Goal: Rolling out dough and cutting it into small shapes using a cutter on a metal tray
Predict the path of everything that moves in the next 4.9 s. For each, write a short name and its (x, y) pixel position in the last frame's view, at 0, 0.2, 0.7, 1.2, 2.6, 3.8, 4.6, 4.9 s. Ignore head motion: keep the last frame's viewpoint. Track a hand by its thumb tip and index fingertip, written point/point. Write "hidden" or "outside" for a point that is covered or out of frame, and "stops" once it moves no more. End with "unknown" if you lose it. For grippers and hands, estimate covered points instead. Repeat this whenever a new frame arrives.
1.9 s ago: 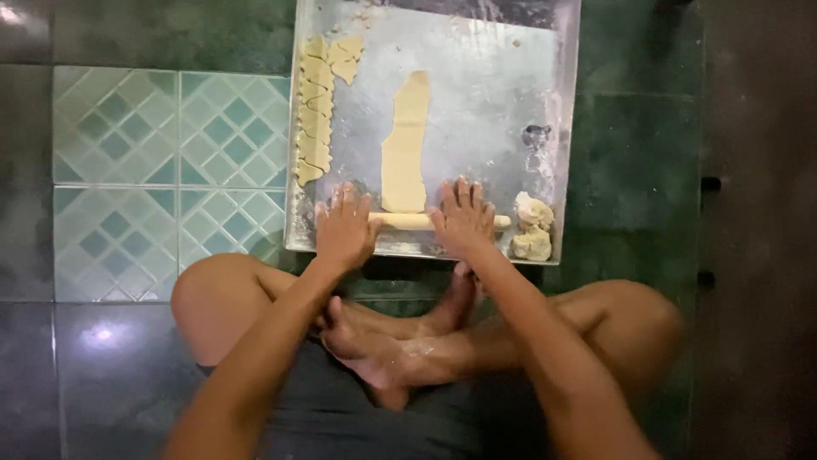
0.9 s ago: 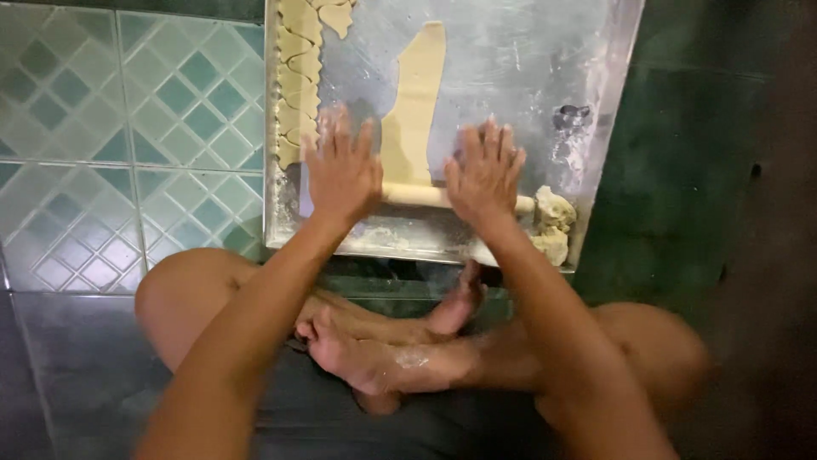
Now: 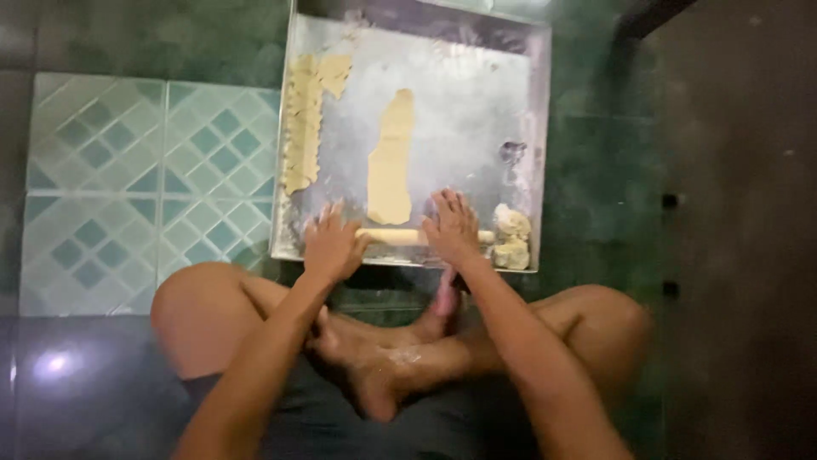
wooden rolling pin: (408, 236) (416, 259) (408, 256) (408, 254) (406, 240) (416, 220) (422, 241) (418, 266)
small metal cookie cutter: (513, 152) (513, 152) (474, 188) (381, 218) (508, 177) stops
left hand: (370, 239)/(357, 225) (373, 256)/(365, 254) (370, 249)/(365, 246) (367, 247)/(363, 245) (365, 228)/(352, 217) (358, 190)/(357, 176) (379, 224)/(365, 200) (379, 264)/(356, 223)
right hand: (424, 221)/(433, 195) (475, 191)/(478, 186) (482, 192)/(481, 192) (397, 224)/(393, 217) (416, 222)/(426, 208) (428, 184)/(438, 169) (434, 224)/(451, 199) (484, 207)/(496, 188)

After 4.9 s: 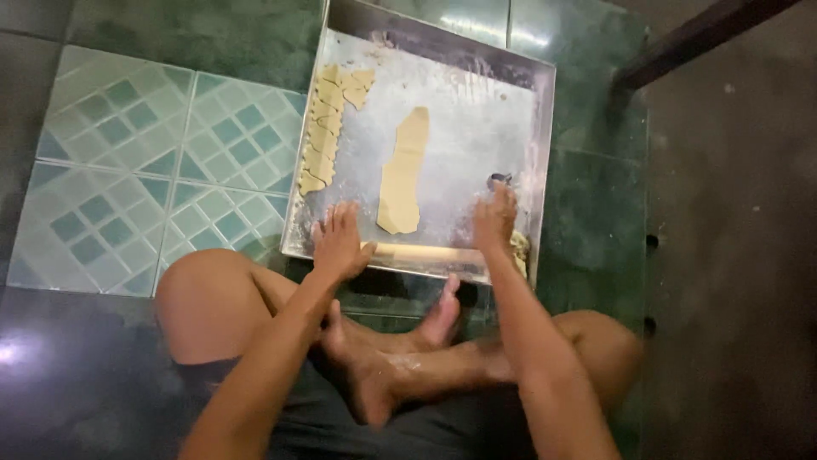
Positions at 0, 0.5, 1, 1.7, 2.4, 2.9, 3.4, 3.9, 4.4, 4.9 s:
wooden rolling pin: (411, 253) (409, 251) (407, 251) (409, 249) (411, 251) (416, 247) (427, 227) (427, 222) (427, 221) (425, 215)
small metal cookie cutter: (499, 181) (443, 207) (390, 214) (388, 211) (387, 213) (395, 208) stops
left hand: (373, 248)/(354, 205) (366, 241)/(359, 216) (366, 238)/(361, 219) (368, 237)/(361, 218) (367, 238)/(361, 218) (372, 250)/(363, 237) (380, 207)/(364, 210) (380, 189)/(366, 197) (377, 189)/(368, 185) (372, 183)/(368, 175)
right hand: (479, 201)/(492, 183) (442, 216)/(438, 213) (395, 215)/(393, 215) (396, 216)/(393, 213) (398, 217)/(393, 212) (413, 255)/(413, 244) (431, 238)/(427, 222) (423, 223)/(426, 217) (431, 200)/(439, 215) (434, 195)/(440, 211)

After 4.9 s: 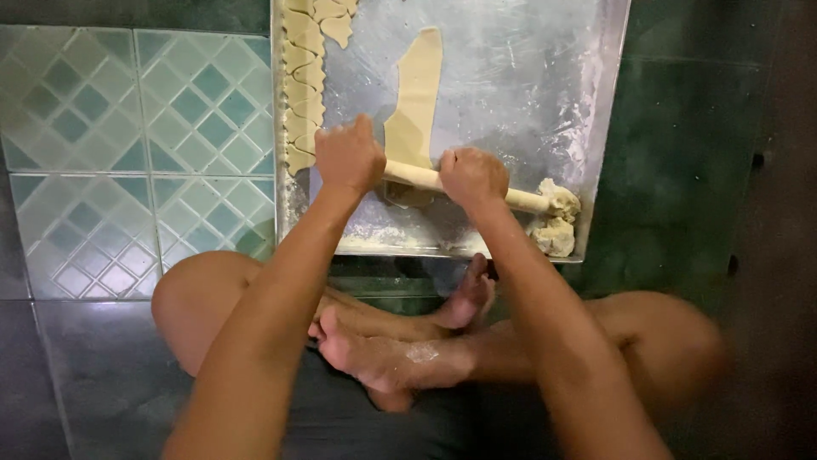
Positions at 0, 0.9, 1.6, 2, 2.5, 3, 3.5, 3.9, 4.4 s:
wooden rolling pin: (440, 181) (437, 202) (439, 196) (440, 182) (436, 201) (440, 183) (439, 180) (432, 207) (432, 215)
left hand: (371, 144)/(364, 135) (371, 176)/(363, 177) (377, 162)/(367, 146) (380, 132)/(371, 104) (373, 182)/(362, 163) (377, 137)/(365, 109) (377, 126)/(370, 106) (367, 190)/(352, 165) (367, 204)/(346, 171)
right hand: (449, 156)/(459, 173) (437, 182)/(450, 176) (442, 174)/(457, 155) (449, 149)/(467, 122) (438, 192)/(450, 169) (444, 148)/(463, 126) (445, 150)/(464, 127) (432, 200)/(445, 179) (417, 236)/(422, 218)

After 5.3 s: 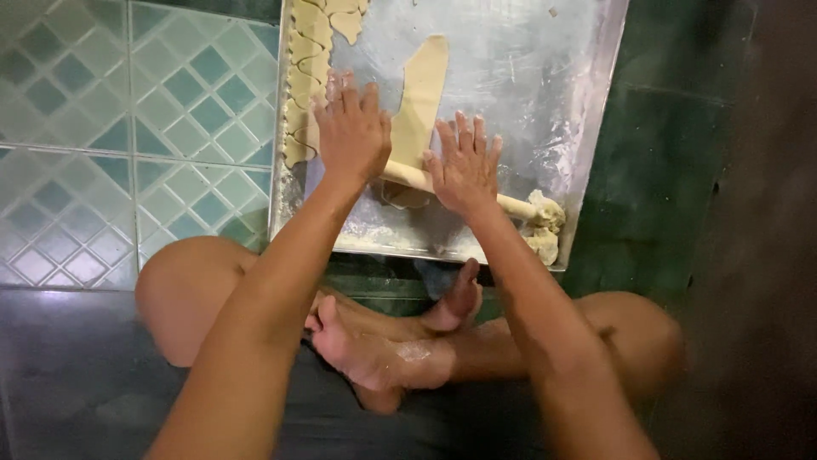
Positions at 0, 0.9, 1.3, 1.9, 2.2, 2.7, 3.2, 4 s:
wooden rolling pin: (434, 184) (515, 130) stops
small metal cookie cutter: hidden (397, 197) (423, 217) (478, 180) stops
small cut-out dough shape: hidden hidden (406, 184) (406, 184) (406, 184) (406, 184) (406, 184) (387, 181)
left hand: (383, 113)/(367, 84) (400, 225)/(391, 223) (399, 226)/(397, 216) (365, 198)/(363, 197) (368, 196)/(366, 196) (369, 199)/(369, 198) (371, 195)/(382, 190) (387, 209)/(374, 204)
right hand: (429, 155)/(442, 123) (484, 197)/(499, 177) (436, 225)/(432, 222) (405, 217)/(410, 215) (401, 222)/(403, 221) (404, 213)/(406, 213) (407, 208)/(412, 201) (413, 186)/(424, 187)

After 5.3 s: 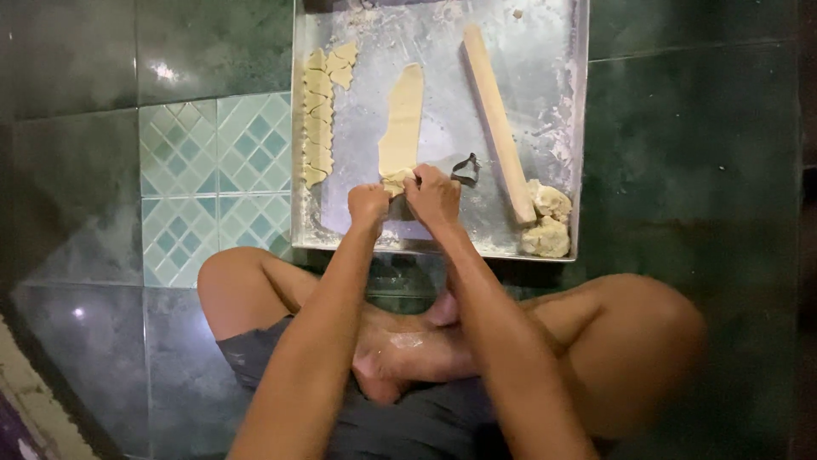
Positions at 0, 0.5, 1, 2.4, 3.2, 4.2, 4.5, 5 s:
long flat dough strip: (402, 125) (400, 125) (396, 123) (398, 148) stops
small cut-out dough shape: (393, 187) (372, 185) (362, 191) (342, 116) (324, 93) (316, 85) (322, 87) (318, 101)
left hand: (387, 196)/(385, 197) (368, 191)/(369, 184) (289, 176)/(288, 170) (272, 154)/(277, 150) (282, 147)/(279, 143) stops
right hand: (405, 181)/(414, 177) (406, 183)/(414, 182) (397, 190)/(407, 188) (353, 123)/(360, 112) (342, 97)/(339, 90) (330, 80)/(330, 78) (334, 73)/(333, 73) (331, 93)/(327, 91)

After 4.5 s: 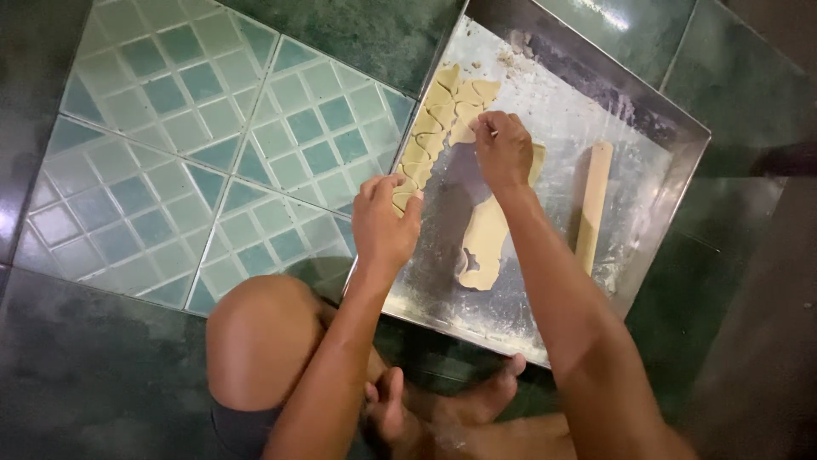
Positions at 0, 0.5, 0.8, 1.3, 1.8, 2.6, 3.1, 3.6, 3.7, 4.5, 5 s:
small cut-out dough shape: (463, 133) (455, 149) (454, 150) (455, 149) (459, 136) (461, 133) (461, 134) (452, 161) (449, 162) (460, 132) (460, 148)
right hand: (482, 125)/(480, 124) (468, 145)/(468, 142) (464, 131)/(474, 128) (468, 154)/(472, 153) (472, 150)/(474, 145) (475, 149)/(478, 148) (473, 153)/(477, 156) (453, 175)/(462, 180) (458, 174)/(459, 165) (457, 145)/(470, 146) (465, 163)/(469, 146)

